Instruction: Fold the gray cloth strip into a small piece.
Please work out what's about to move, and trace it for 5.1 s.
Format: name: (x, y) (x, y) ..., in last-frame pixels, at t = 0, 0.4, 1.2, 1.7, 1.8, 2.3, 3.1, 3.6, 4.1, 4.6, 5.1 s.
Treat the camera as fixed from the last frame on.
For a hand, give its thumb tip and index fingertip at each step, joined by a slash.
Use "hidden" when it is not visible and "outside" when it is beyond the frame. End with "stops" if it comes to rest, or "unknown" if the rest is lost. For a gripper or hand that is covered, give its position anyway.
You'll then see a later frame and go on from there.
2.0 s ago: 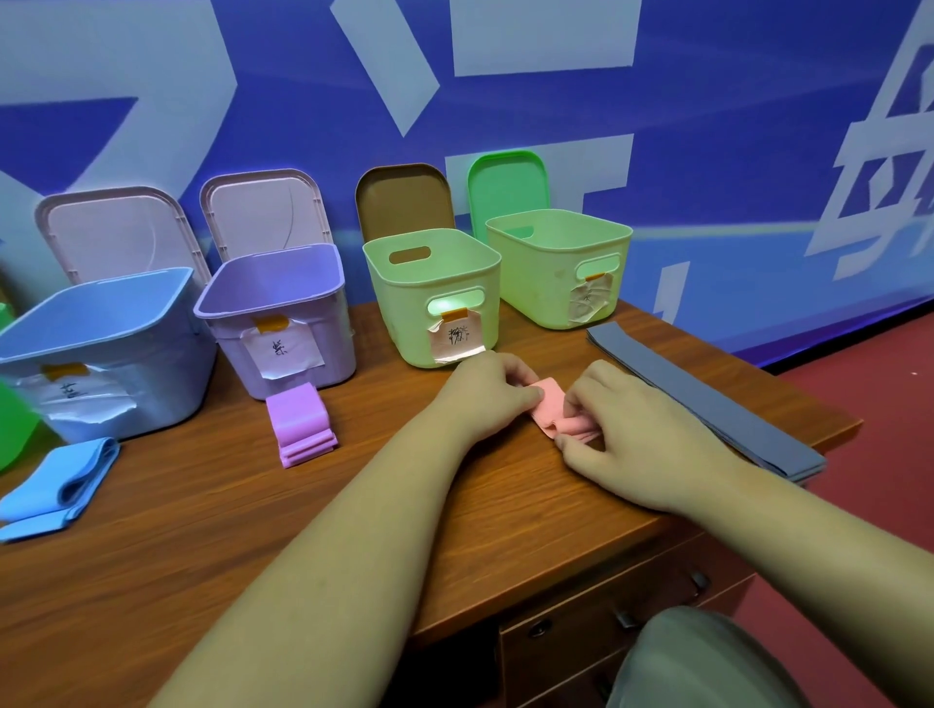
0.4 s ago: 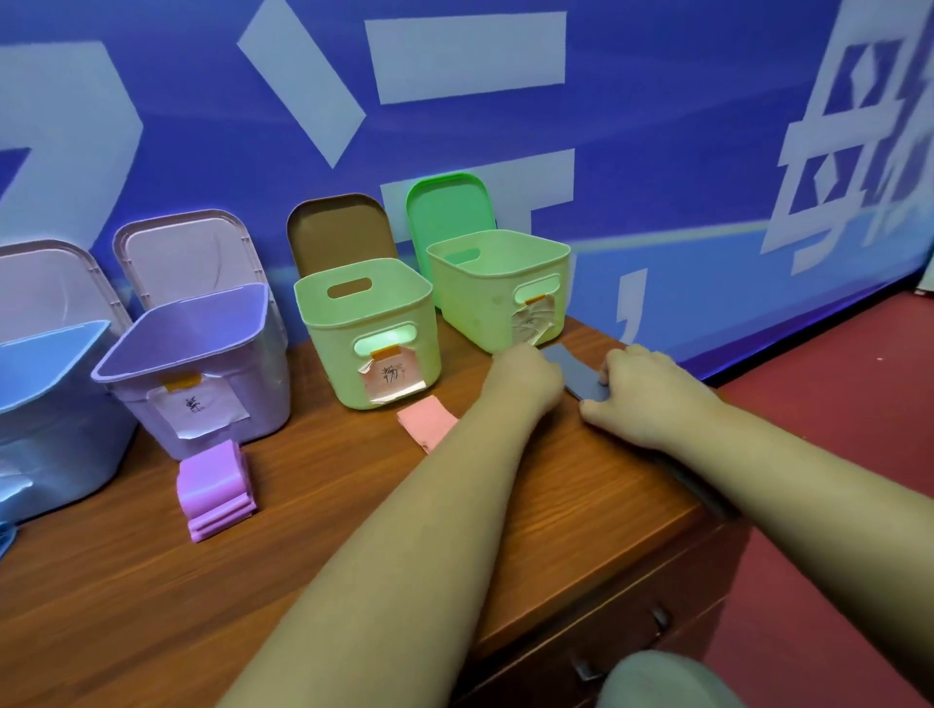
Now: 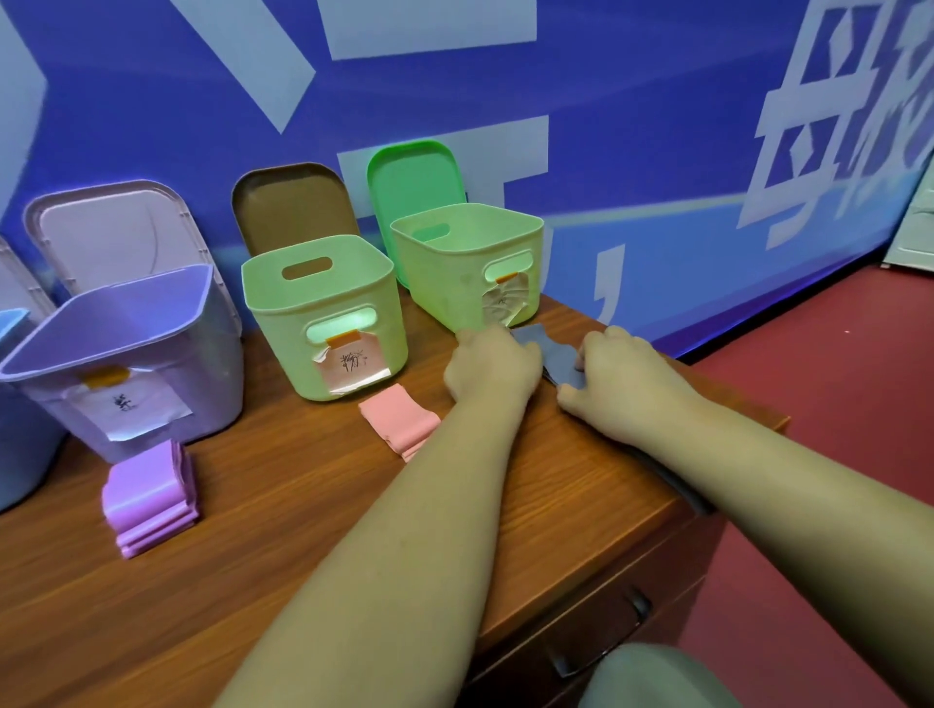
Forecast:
gray cloth strip: (563, 365) (623, 410) (584, 383) (582, 392) (582, 394) (567, 374) (602, 397) (599, 384) (585, 362) (592, 385) (590, 374)
left hand: (523, 344)/(508, 341) (516, 344)/(515, 315) (519, 342)/(515, 318) (510, 355)/(528, 331) (510, 356)/(527, 332) (529, 332)/(538, 339) (551, 361)/(531, 329) (566, 356)/(535, 323) (556, 360)/(559, 330) (567, 385)/(571, 351) (573, 359)/(549, 345)
right hand: (561, 386)/(587, 364) (570, 337)/(577, 337) (561, 294)/(543, 289) (582, 374)/(564, 362) (582, 377)/(564, 366) (563, 386)/(562, 362) (601, 352)/(577, 351) (586, 329)/(564, 322) (603, 335)/(595, 315) (642, 391)/(614, 375) (593, 415)/(610, 382)

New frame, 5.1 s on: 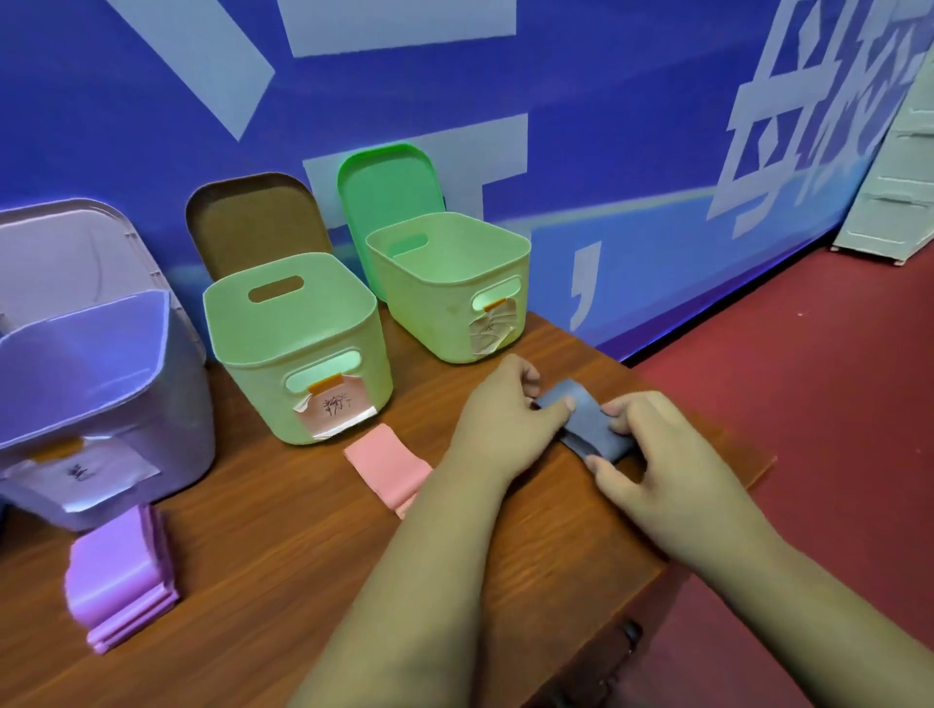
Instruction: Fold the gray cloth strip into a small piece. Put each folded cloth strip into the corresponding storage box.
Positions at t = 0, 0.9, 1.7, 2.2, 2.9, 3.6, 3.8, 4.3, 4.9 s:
pink cloth strip: (390, 469) (390, 469) (390, 469) (390, 469) (390, 469) (390, 469) (390, 469) (409, 431) (305, 238)
gray cloth strip: (587, 420) (567, 262) (474, 212) (465, 265) (474, 335) (461, 304) stops
left hand: (568, 400)/(541, 382) (540, 235)/(530, 208) (455, 208)/(448, 218) (451, 272)/(439, 272) (428, 290)/(441, 280) (372, 439)/(357, 422) (364, 448)/(359, 434) (402, 430)/(394, 409) (296, 259)/(291, 260)
right hand: (591, 463)/(608, 430) (606, 242)/(608, 220) (490, 158)/(466, 138) (477, 232)/(460, 231) (466, 291)/(458, 302) (452, 260)/(445, 272) (453, 240)/(446, 252) (456, 306)/(441, 308) (338, 224)/(343, 232)

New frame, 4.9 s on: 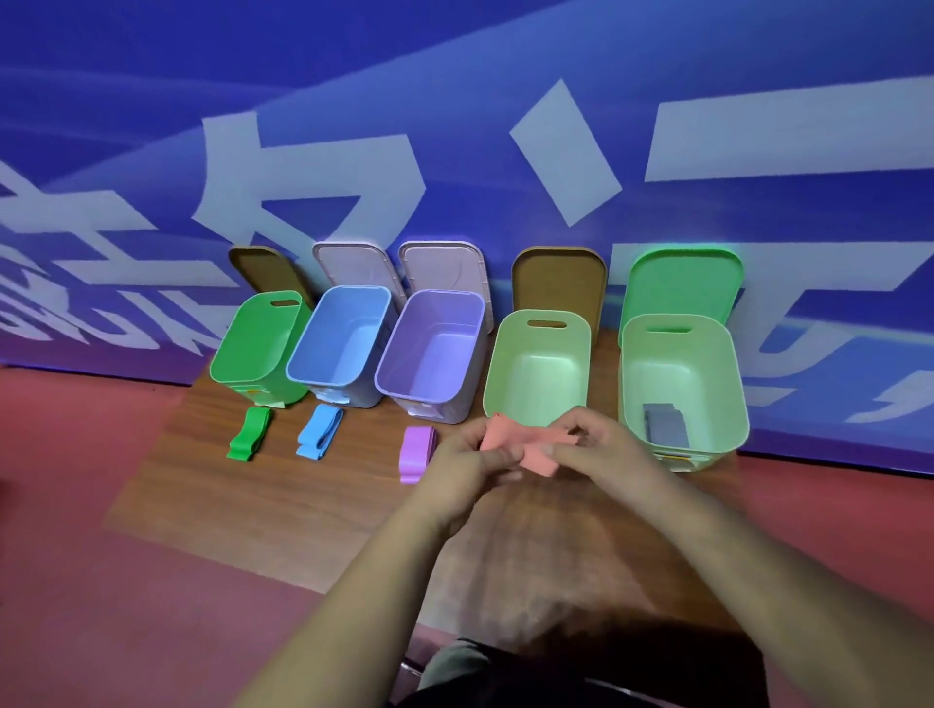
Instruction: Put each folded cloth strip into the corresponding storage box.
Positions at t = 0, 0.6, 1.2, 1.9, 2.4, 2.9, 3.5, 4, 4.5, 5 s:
pink cloth strip: (527, 444) (530, 381) (523, 421) (533, 405) stops
purple cloth strip: (417, 454) (417, 454) (417, 454) (418, 453) (427, 406) (415, 393) (428, 386) (443, 392) (443, 397) (434, 388)
left hand: (516, 455)/(519, 437) (423, 432)/(424, 444) (407, 449)/(417, 438) (409, 445)/(410, 432) (408, 405)/(418, 391) (395, 410)/(401, 398) (338, 414)/(330, 431) (300, 412)/(308, 410) (311, 416)/(319, 410) (307, 421)/(314, 416)
right hand: (544, 452)/(551, 441) (516, 375)/(545, 379) (530, 416)/(529, 415) (509, 388)/(510, 383) (424, 424)/(439, 404) (418, 392)/(418, 365) (429, 370)/(417, 373) (428, 368)/(434, 368) (423, 375)/(432, 375) (418, 374)/(428, 359)

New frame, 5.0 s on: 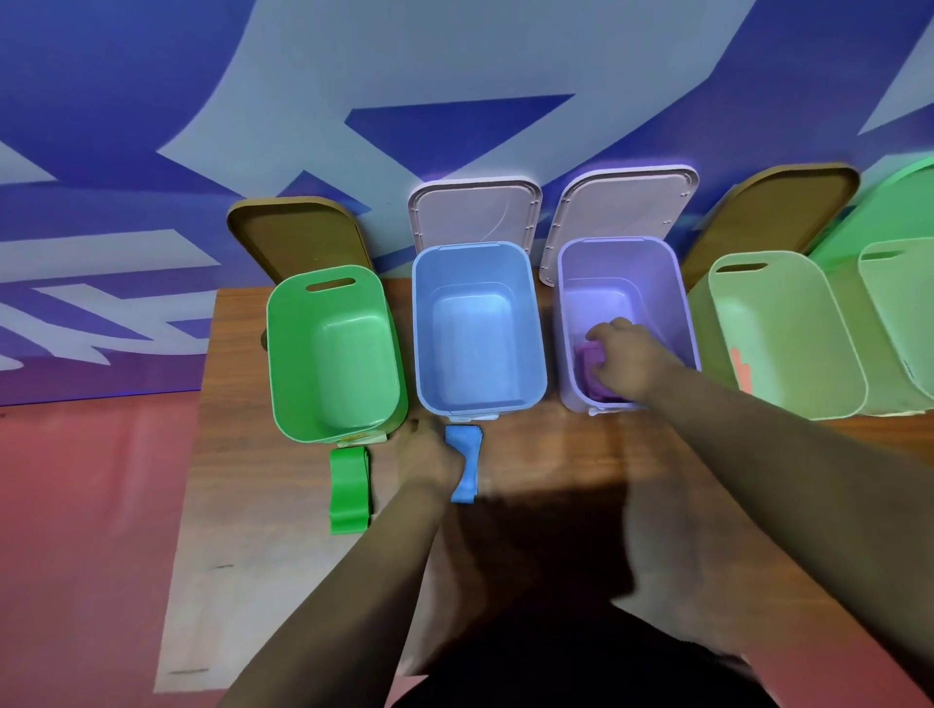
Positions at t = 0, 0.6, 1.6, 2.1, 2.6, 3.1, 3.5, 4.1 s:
blue cloth strip: (466, 463) (468, 465) (549, 486) (512, 426) (483, 367) (479, 390) (476, 382) (463, 382)
left hand: (442, 455)/(439, 443) (463, 458)/(452, 455) (530, 503)/(527, 436) (500, 439)/(488, 410) (426, 422)/(425, 420) (402, 421)/(405, 416) (414, 451)/(415, 449) (348, 487)/(361, 439)
right hand: (601, 363)/(592, 338) (615, 402)/(598, 401) (570, 513)/(571, 486) (529, 430)/(535, 411) (507, 367)/(494, 359) (498, 378)/(475, 383) (478, 358)/(463, 347) (463, 370)/(454, 361)

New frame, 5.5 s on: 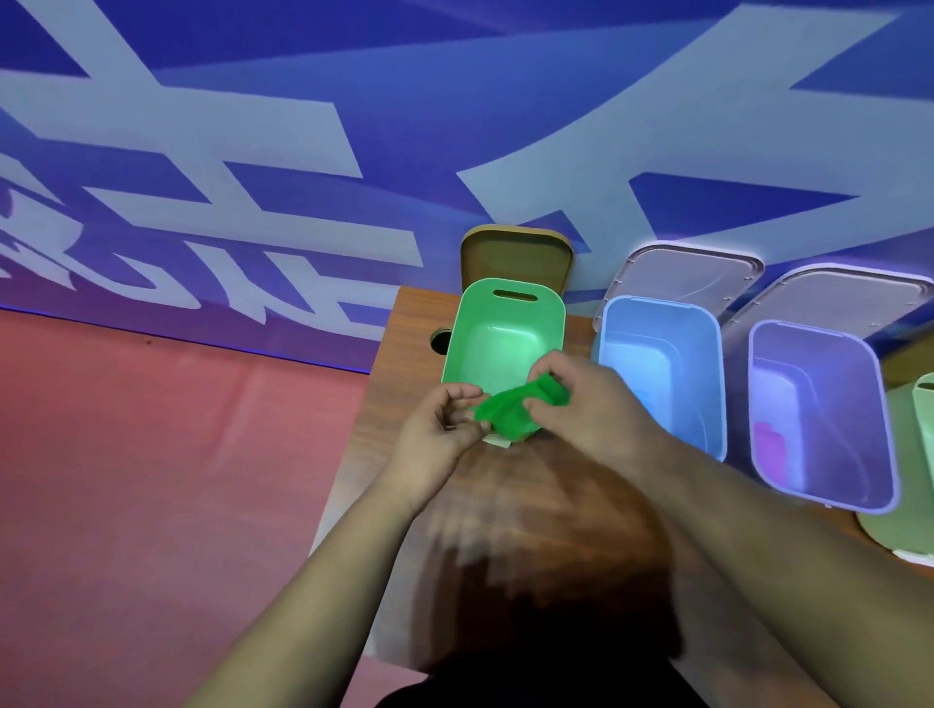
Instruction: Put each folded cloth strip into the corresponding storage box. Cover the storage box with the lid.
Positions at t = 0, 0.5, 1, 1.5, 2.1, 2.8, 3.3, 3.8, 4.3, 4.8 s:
green cloth strip: (518, 407) (490, 400) (486, 404) (488, 383) (497, 407) (497, 407) (497, 407) hidden hidden hidden
brown lid: (517, 258) (517, 258) (517, 258) (517, 258) (519, 254) (517, 313) (508, 361) (507, 366) stops
left hand: (483, 430)/(478, 399) (445, 372)/(435, 365) (446, 386)/(440, 373) (449, 363)/(446, 351) (474, 253)/(477, 232) (470, 350)/(481, 332) (444, 432)/(467, 406) (448, 436)/(463, 403) (450, 440)/(458, 398) (449, 440)/(451, 403)
right hand: (530, 405)/(534, 390) (499, 395)/(499, 380) (497, 385)/(497, 375) (502, 360)/(502, 347) (565, 267)/(565, 243) (555, 358)/(554, 340) (537, 450)/(534, 416) (522, 456)/(526, 428) (519, 453)/(522, 420) (515, 459)/(520, 424)

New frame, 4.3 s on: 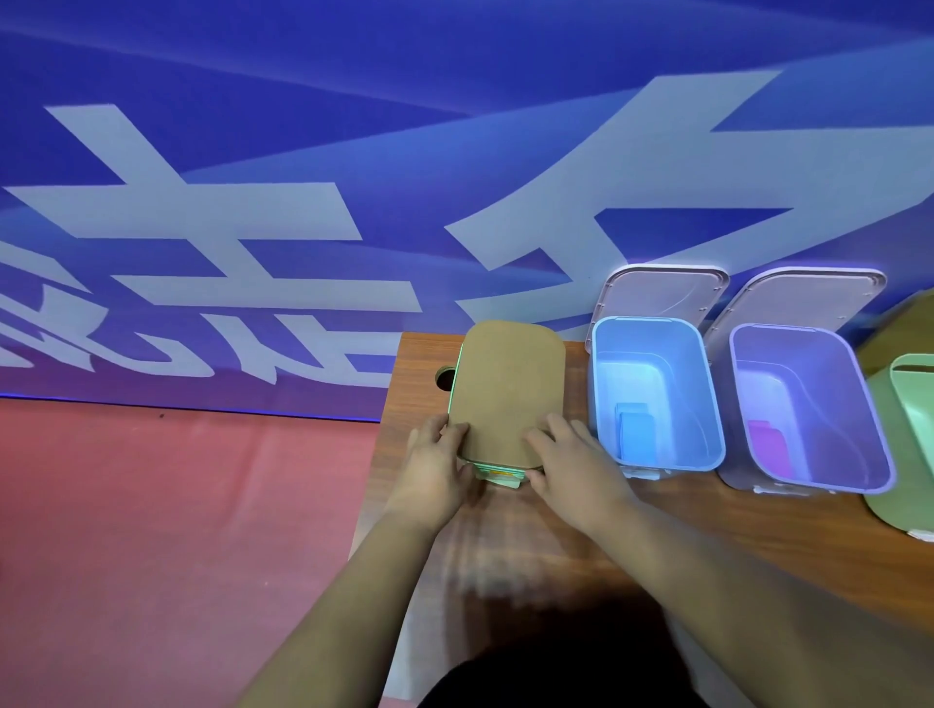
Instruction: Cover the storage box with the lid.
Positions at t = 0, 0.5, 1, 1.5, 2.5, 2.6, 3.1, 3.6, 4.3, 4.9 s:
brown lid: (508, 394) (505, 397) (510, 396) (507, 387) (494, 379) stops
pale lilac lid: (658, 293) (658, 293) (658, 293) (658, 293) (655, 299) (655, 295) (660, 365) (649, 404) (644, 406) (642, 391)
left hand: (464, 466)/(466, 427) (462, 467)/(460, 432) (492, 445)/(479, 372) (503, 414)/(481, 354) (627, 290)/(639, 276) (633, 281)/(640, 272) (643, 428)/(648, 423) (626, 491)/(634, 489) (659, 438)/(614, 382) (647, 397)/(619, 364)
right hand: (530, 472)/(529, 440) (526, 478)/(527, 444) (525, 471)/(522, 430) (565, 436)/(543, 405) (742, 304)/(719, 273) (745, 296)/(721, 277) (737, 431)/(733, 419) (741, 507)/(732, 494) (719, 488)/(699, 451) (714, 461)/(692, 419)

